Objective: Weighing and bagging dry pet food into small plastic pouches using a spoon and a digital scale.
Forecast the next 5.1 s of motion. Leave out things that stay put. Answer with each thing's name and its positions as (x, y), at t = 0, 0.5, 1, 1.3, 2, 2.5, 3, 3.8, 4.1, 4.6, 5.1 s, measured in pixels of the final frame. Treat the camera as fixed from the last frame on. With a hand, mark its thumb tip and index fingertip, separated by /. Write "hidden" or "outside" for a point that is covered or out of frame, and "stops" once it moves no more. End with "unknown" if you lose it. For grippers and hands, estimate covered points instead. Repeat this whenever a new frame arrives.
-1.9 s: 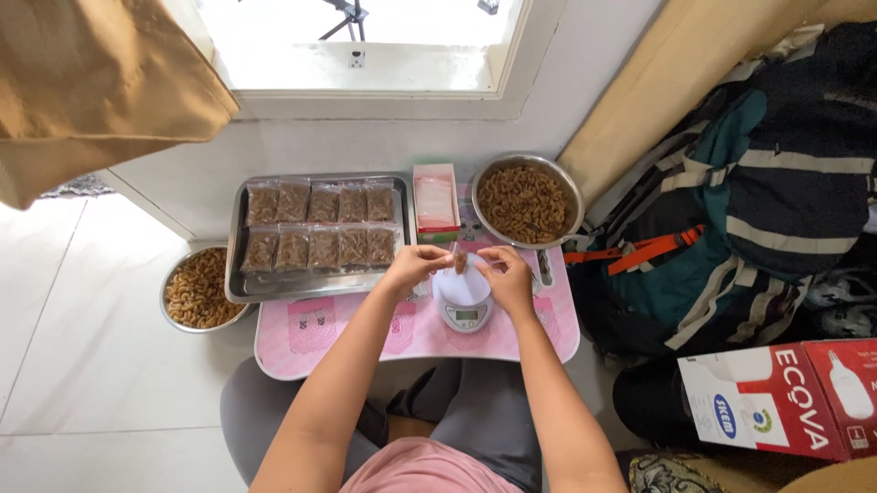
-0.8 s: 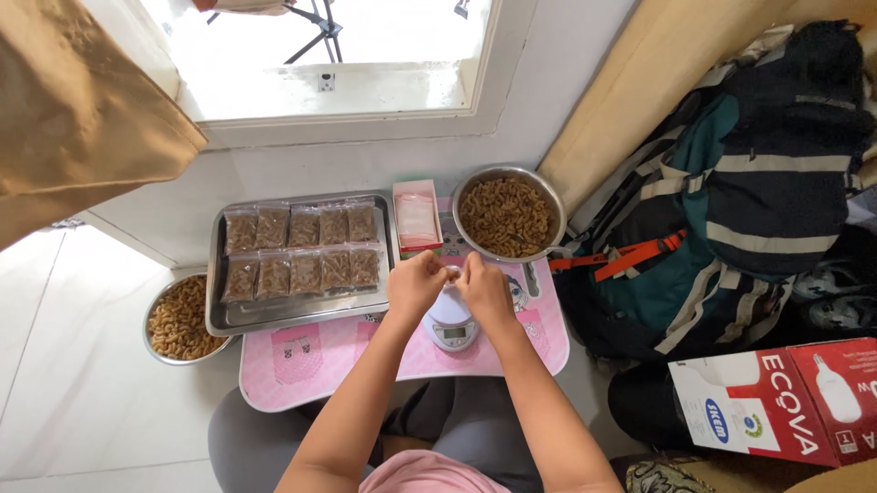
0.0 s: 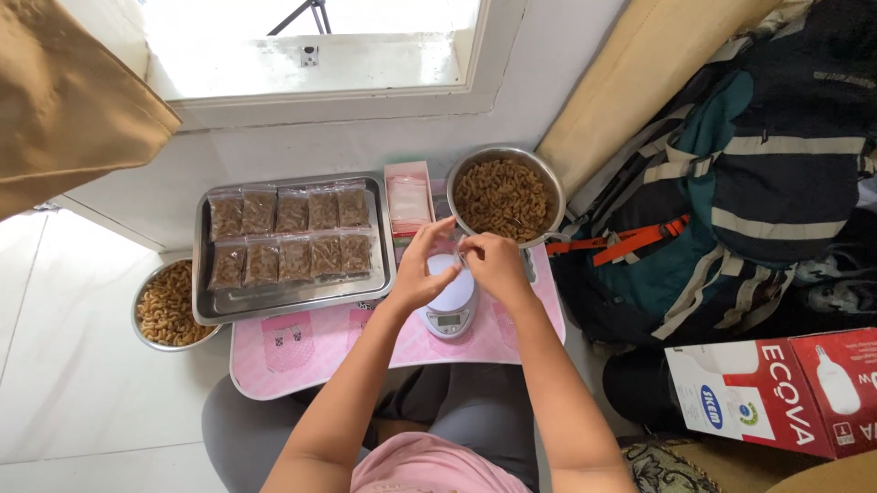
small clear zip pouch of pet food: (459, 256) (448, 259) (433, 250) (427, 244) (424, 244) (428, 245) (436, 239) (435, 236) (441, 229) (437, 233) (447, 275)
metal spoon: (540, 240) (540, 240) (537, 240) (531, 221) (492, 200) (503, 202) (496, 203) (499, 201) (506, 203) (519, 210) (516, 234)
left hand: (461, 267)/(456, 216) (473, 266)/(464, 229) (450, 250)/(434, 216) (447, 241)/(431, 212) (445, 245)/(429, 217) (450, 248)/(433, 218) (454, 242)/(440, 215) (451, 240)/(436, 214) (460, 234)/(445, 208) (449, 234)/(445, 210) (442, 266)/(437, 252)
right hand: (470, 250)/(459, 247) (471, 249)/(454, 246) (539, 235)/(544, 228) (544, 204)/(537, 208) (512, 194)/(504, 194) (529, 198)/(520, 198) (515, 198)/(509, 199) (523, 198)/(515, 197) (535, 199)/(525, 199) (542, 207)/(533, 208) (531, 234)/(534, 234)

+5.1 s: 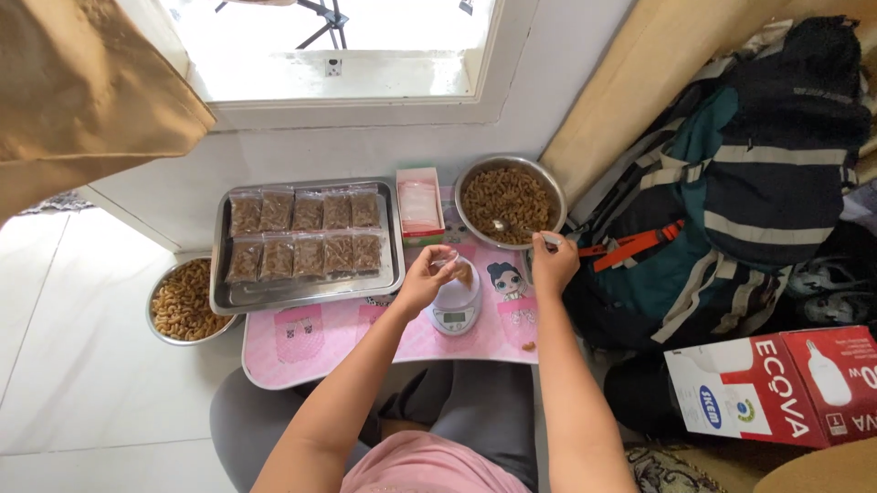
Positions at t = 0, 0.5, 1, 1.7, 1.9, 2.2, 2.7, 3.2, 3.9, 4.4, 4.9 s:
small clear zip pouch of pet food: (459, 271) (452, 285) (448, 288) (447, 288) (450, 284) (441, 273) (445, 253) (439, 259) (436, 262) (441, 262) (440, 256)
left hand: (454, 263)/(449, 251) (447, 295)/(432, 256) (411, 277)/(396, 255) (433, 295)/(425, 293) (437, 279)/(435, 277) (440, 263)/(440, 263) (443, 247)/(431, 223) (436, 241)/(436, 241) (441, 248)/(439, 246) (449, 248)/(451, 255) (442, 240)/(439, 237)
right hand: (539, 236)/(542, 236) (539, 238)/(543, 238) (536, 241)/(546, 237) (492, 248)/(491, 250) (456, 273)/(447, 255) (448, 272)/(444, 251) (444, 240)/(446, 230) (436, 246)/(439, 242) (439, 247)/(441, 242) (440, 245)/(444, 241) (442, 241)/(452, 221)

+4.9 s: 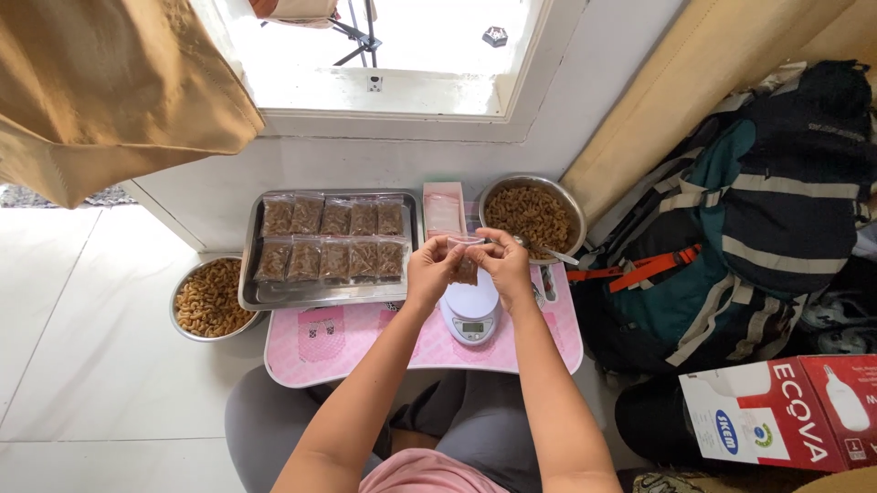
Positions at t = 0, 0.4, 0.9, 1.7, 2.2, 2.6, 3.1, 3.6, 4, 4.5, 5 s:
small clear zip pouch of pet food: (465, 262) (465, 263) (460, 266) (455, 278) (454, 277) (454, 275) (453, 272) (459, 266) stops
left hand: (468, 246)/(465, 243) (457, 251)/(456, 252) (459, 255)/(465, 246) (459, 260)/(454, 259) (455, 254)/(458, 260) (453, 248)/(454, 253) (452, 246)/(454, 257) (451, 240)/(452, 247) (455, 241)/(456, 247) stops
right hand: (467, 248)/(476, 230) (472, 247)/(479, 245) (458, 253)/(464, 243) (455, 267)/(462, 254) (454, 266)/(461, 252) (453, 261)/(461, 247) (451, 259)/(460, 246) (452, 249)/(472, 233) (458, 247)/(460, 248) (461, 242)/(462, 246) (467, 239)/(465, 240)

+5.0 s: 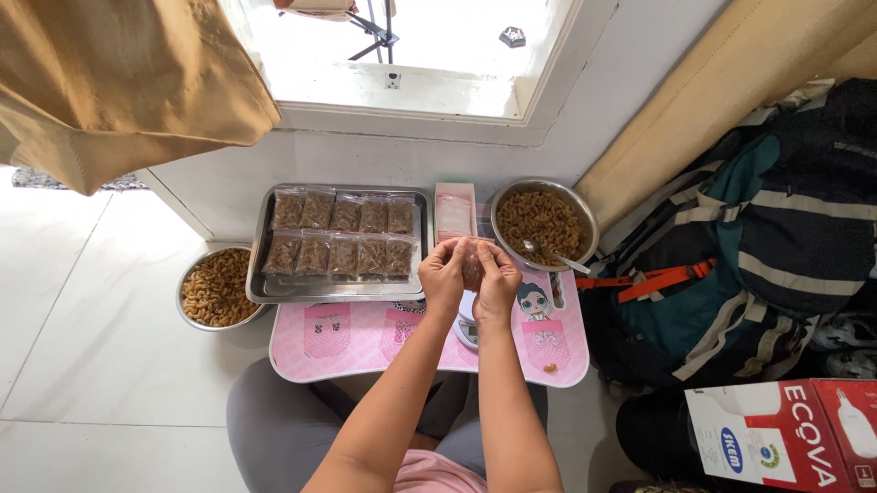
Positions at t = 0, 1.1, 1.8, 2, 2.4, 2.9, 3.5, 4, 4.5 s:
small clear zip pouch of pet food: (471, 264) (470, 257) (482, 289) (483, 290) (483, 290) (481, 291) (456, 262) (427, 250) (414, 254)
left hand: (464, 239)/(467, 242) (462, 247)/(461, 249) (459, 291)/(450, 281) (441, 276)/(434, 272) (428, 270)/(423, 267) (444, 274)/(440, 271) (457, 269)/(451, 266) (426, 257)/(424, 256) (414, 262)/(416, 261)
right hand: (479, 241)/(478, 242) (472, 272)/(481, 259) (491, 286)/(507, 272) (521, 283)/(532, 273) (530, 278)/(537, 270) (491, 290)/(496, 273) (449, 284)/(462, 262) (421, 265)/(425, 262) (404, 260)/(412, 265)

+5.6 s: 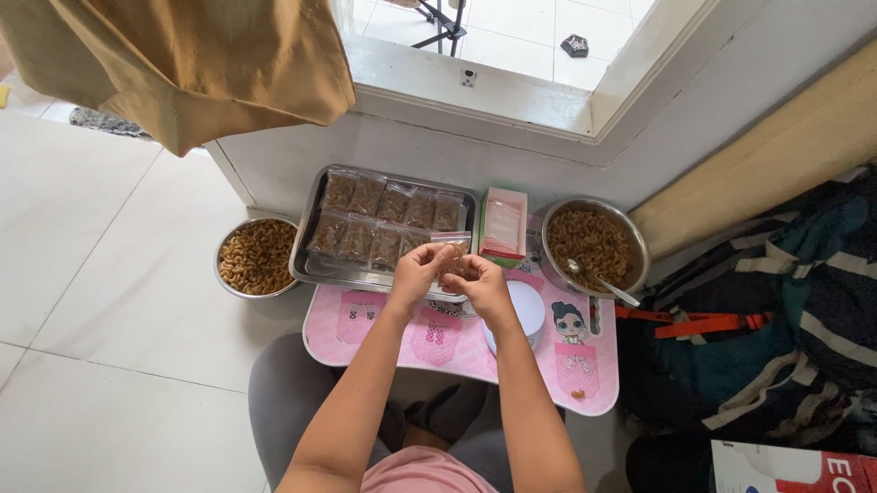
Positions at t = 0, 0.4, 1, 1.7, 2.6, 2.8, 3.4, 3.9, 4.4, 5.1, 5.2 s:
small clear zip pouch of pet food: (451, 252) (452, 254) (453, 251) (440, 238) (435, 231) (431, 226) (425, 224) (401, 205) (391, 204) stops
left hand: (456, 248)/(454, 252) (458, 260)/(456, 262) (452, 262)/(447, 254) (442, 246)/(439, 246) (437, 234)/(434, 239) (431, 230)/(428, 233) (422, 241)/(413, 223) (395, 206)/(384, 194) (384, 199)/(381, 197) (404, 206)/(401, 202) (413, 210)/(412, 204)
right hand: (440, 276)/(450, 269) (442, 278)/(455, 267) (445, 270)/(452, 261) (437, 247)/(441, 251) (425, 233)/(428, 233) (421, 229)/(424, 230) (419, 214)/(420, 223) (402, 206)/(416, 194) (397, 203)/(401, 197) (487, 207)/(487, 196) (496, 231)/(494, 213)

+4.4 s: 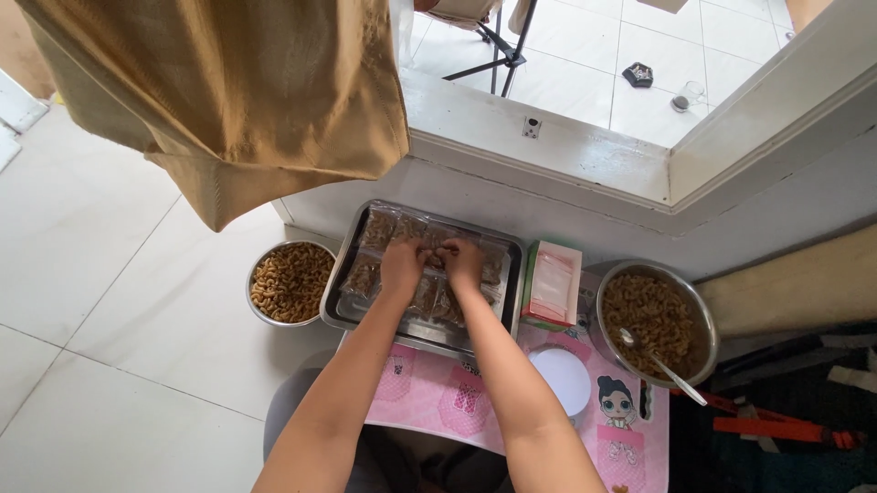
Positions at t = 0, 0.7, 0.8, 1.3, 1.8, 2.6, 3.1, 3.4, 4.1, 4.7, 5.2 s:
metal spoon: (660, 366) (660, 366) (660, 366) (660, 366) hidden hidden hidden hidden (648, 362) (662, 338) (649, 332)
small empty clear zip pouch: hidden hidden hidden (564, 288) (636, 326) (646, 339) (653, 332) (638, 348) (615, 342) (603, 332) (613, 319)
left hand: (427, 250)/(424, 246) (448, 263)/(445, 257) (458, 269)/(456, 261) (523, 303)/(523, 299) (616, 322)/(618, 323) (643, 338)/(632, 334) (648, 361)/(654, 357) (635, 358)/(667, 337) (631, 362)/(628, 328) (623, 354)/(614, 315) (636, 338)/(621, 300)
right hand: (439, 249)/(443, 243) (538, 271)/(539, 258) (544, 296)/(544, 276) (578, 296)/(574, 287) (664, 342)/(659, 332) (656, 347)/(660, 337) (648, 345)/(649, 338) (639, 349)/(643, 349) (670, 388)/(672, 382) (678, 340)/(677, 337) (692, 345)/(688, 340)

